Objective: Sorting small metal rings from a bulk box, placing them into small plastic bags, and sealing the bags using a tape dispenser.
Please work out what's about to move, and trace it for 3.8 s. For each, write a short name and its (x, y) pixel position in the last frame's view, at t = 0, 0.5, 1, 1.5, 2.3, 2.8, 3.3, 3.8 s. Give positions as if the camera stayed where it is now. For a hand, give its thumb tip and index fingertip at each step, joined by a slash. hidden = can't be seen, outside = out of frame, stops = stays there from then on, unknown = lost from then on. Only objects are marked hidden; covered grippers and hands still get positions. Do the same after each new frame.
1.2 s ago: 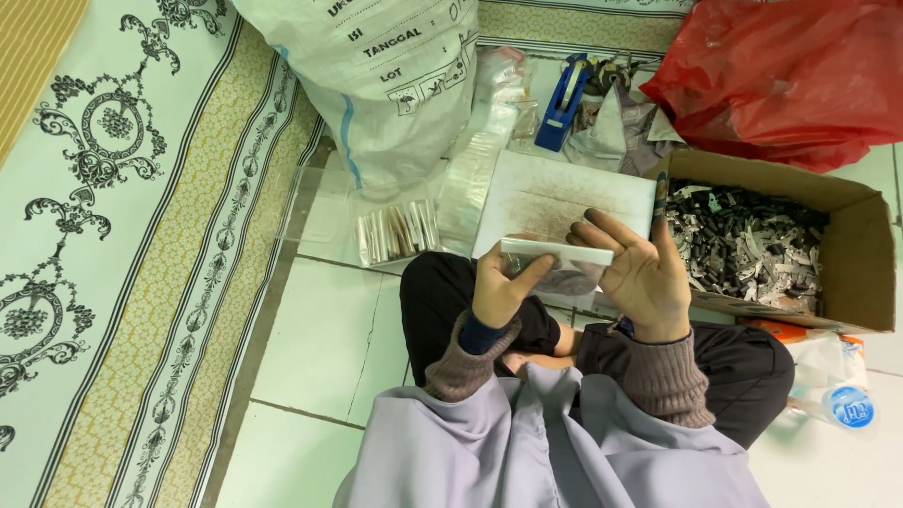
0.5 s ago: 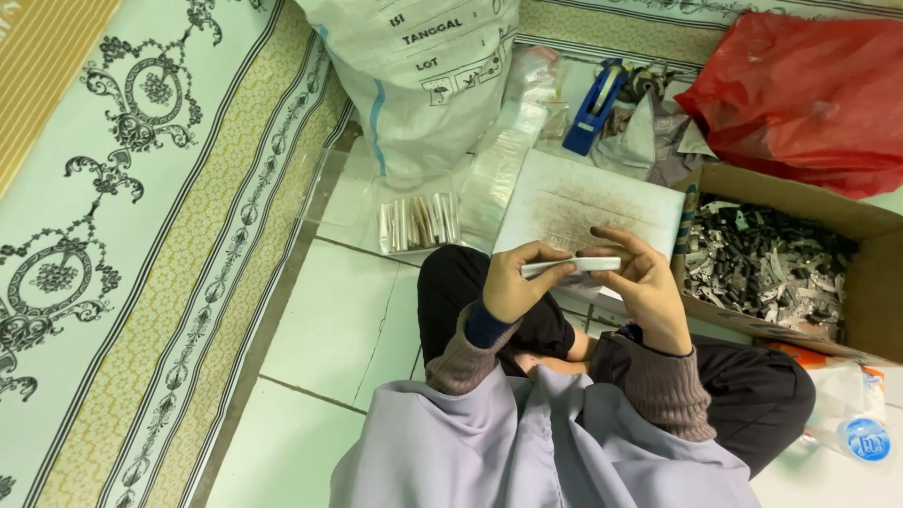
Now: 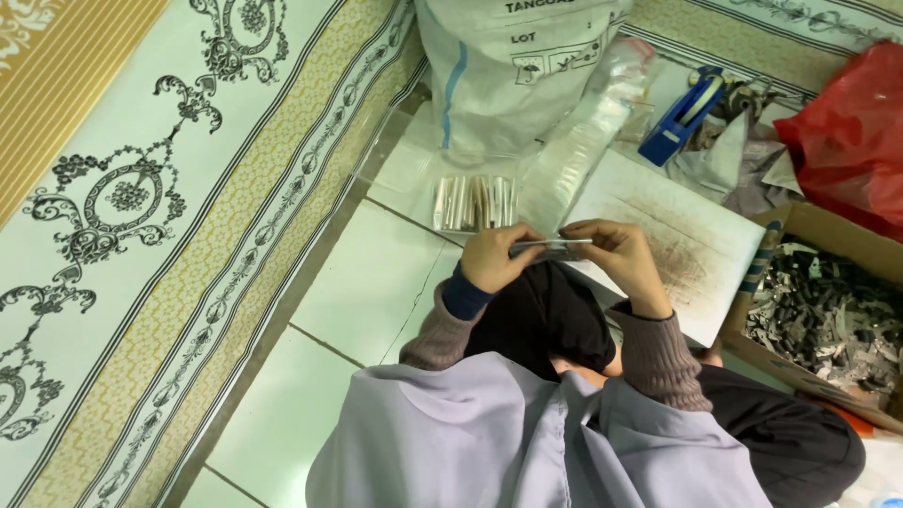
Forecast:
small clear zip bag of metal rings: (553, 247) (461, 174) (424, 200) (435, 201) hidden hidden hidden hidden
left hand: (538, 252)/(536, 244) (436, 192)/(429, 189) (416, 203)/(411, 202) (427, 199)/(421, 198) (435, 212)/(437, 213) (439, 207)/(433, 200) stops
right hand: (568, 249)/(564, 236) (479, 163)/(485, 154) (433, 210)/(434, 192) (449, 210)/(455, 193) (448, 207)/(462, 198) (458, 198)/(464, 198) stops

